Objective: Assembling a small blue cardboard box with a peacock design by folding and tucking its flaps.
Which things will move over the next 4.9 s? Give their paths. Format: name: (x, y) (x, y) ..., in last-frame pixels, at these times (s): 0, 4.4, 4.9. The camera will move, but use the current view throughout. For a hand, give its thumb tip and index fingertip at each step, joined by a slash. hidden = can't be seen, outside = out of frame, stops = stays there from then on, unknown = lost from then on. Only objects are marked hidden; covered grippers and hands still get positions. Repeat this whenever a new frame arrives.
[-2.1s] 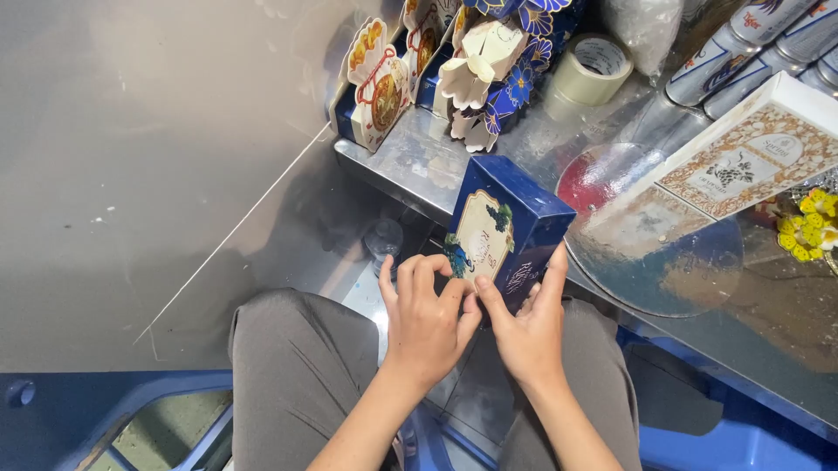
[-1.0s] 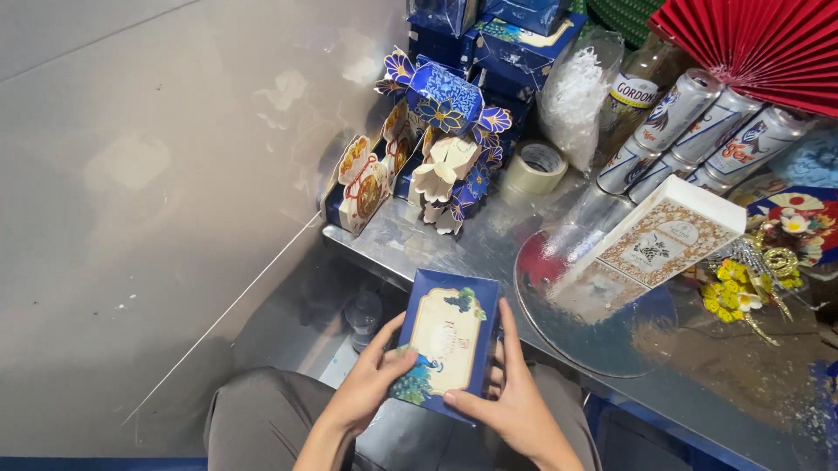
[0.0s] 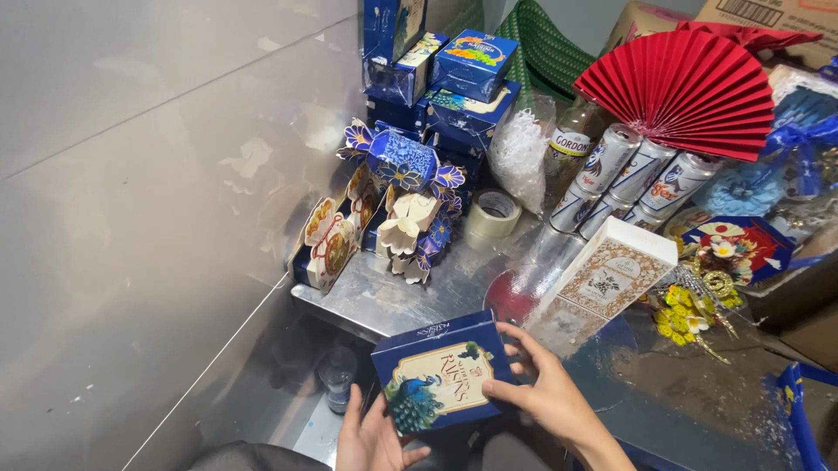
blue peacock raisin box: (393, 26) outside outside
left hand: (356, 382)/(407, 380) (417, 15)/outside (405, 6)/outside

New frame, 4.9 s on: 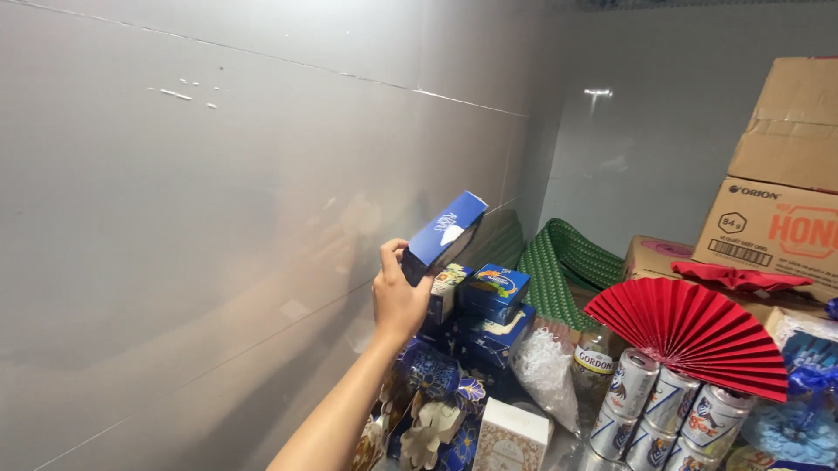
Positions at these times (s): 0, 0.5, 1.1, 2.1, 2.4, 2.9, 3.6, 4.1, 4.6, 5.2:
blue peacock raisin box: (444, 237) outside outside outside outside outside outside outside outside outside
left hand: (429, 278)/(404, 253) outside outside outside outside outside outside outside outside outside

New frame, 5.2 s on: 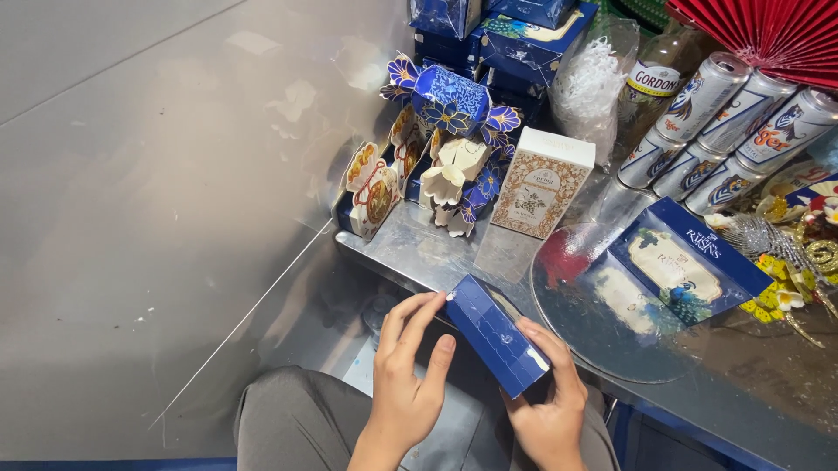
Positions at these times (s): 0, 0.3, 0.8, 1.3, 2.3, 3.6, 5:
blue peacock raisin box: (496, 336) (493, 342) (493, 348) (476, 358) (476, 359) (507, 368) (499, 371)
left hand: (447, 337)/(445, 297) (449, 338)/(446, 295) (446, 343)/(455, 309) (446, 358)/(447, 339) (444, 370)/(448, 340) (457, 346)/(449, 334) (440, 352)/(434, 375)
right hand: (497, 369)/(527, 330) (495, 376)/(522, 333) (495, 384)/(520, 337) (491, 394)/(504, 344) (504, 409)/(504, 346) (538, 361)/(533, 325) (520, 375)/(532, 322)

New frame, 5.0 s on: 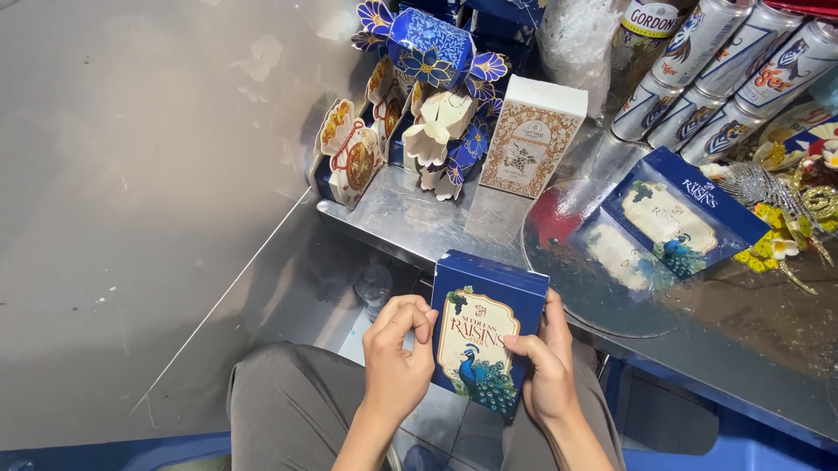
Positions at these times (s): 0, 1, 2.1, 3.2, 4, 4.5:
left hand: (426, 317)/(421, 341) (424, 327)/(396, 334) (420, 322)/(407, 329) (419, 318)/(395, 331) (420, 324)/(397, 345) (427, 310)/(406, 329)

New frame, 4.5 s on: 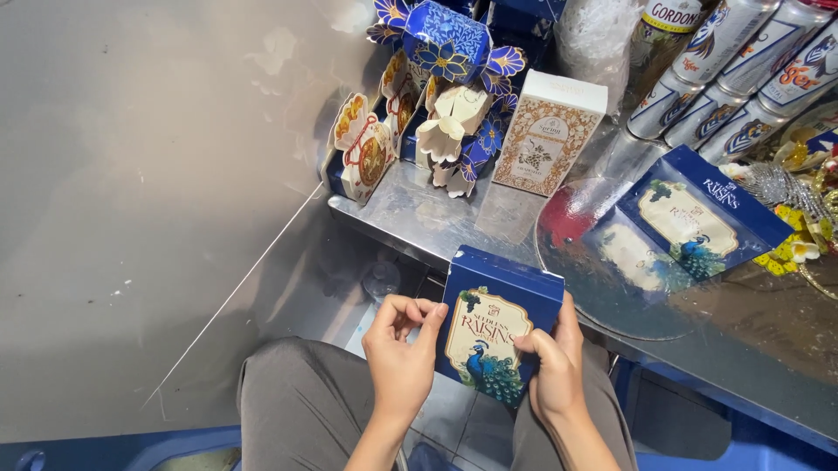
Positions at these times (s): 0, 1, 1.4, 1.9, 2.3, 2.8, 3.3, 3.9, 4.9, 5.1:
blue peacock raisin box: (498, 327) (513, 346) (511, 343) (503, 337) (501, 332) (502, 328) (502, 330) (499, 333) (498, 327) (493, 333)
left hand: (441, 308)/(420, 326) (453, 323)/(442, 300) (505, 384)/(495, 310) (452, 319)/(454, 302) (435, 315)/(447, 310) (436, 322)/(446, 320) (443, 313)/(446, 304) (431, 309)/(436, 314) (431, 316)/(436, 288) (441, 321)/(455, 296)
right hand: (523, 339)/(531, 286) (573, 295)/(509, 300) (564, 291)/(504, 294) (551, 299)/(546, 309) (552, 308)/(581, 306) (546, 307)/(550, 290) (551, 305)/(546, 301) (543, 304)/(568, 301) (562, 298)/(550, 295) (545, 298)/(534, 283)

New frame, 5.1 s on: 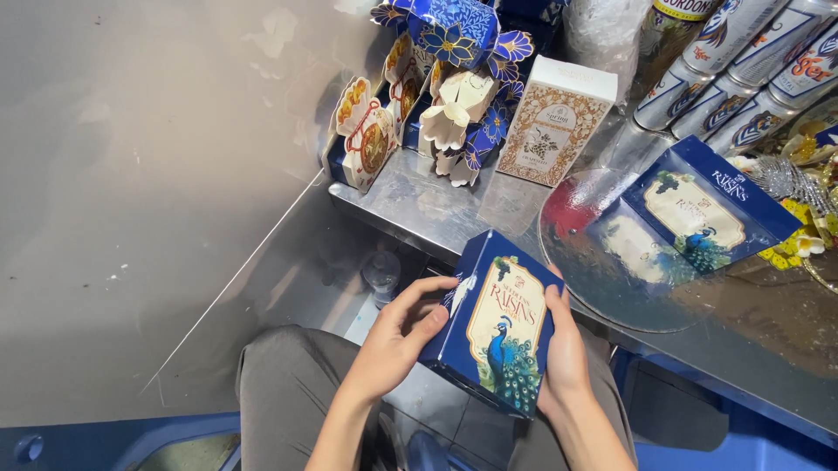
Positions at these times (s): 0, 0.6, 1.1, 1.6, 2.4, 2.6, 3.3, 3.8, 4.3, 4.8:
blue peacock raisin box: (495, 323) (497, 314) (491, 307) (492, 307) (503, 302) stops
left hand: (444, 310)/(457, 285) (447, 324)/(451, 282) (432, 297)/(432, 280) (410, 305)/(428, 285) (392, 289)/(409, 294) (391, 287)/(407, 305) (419, 296)/(417, 281) (416, 295)/(419, 281) (420, 296)/(417, 281) (421, 294)/(424, 279)
right hand: (549, 289)/(537, 273) (535, 288)/(504, 294) (534, 286)/(505, 286) (538, 291)/(535, 299) (554, 291)/(530, 284) (553, 290)/(527, 282) (542, 292)/(577, 314) (542, 290)/(572, 309) (541, 288)/(579, 309) (546, 286)/(564, 295)

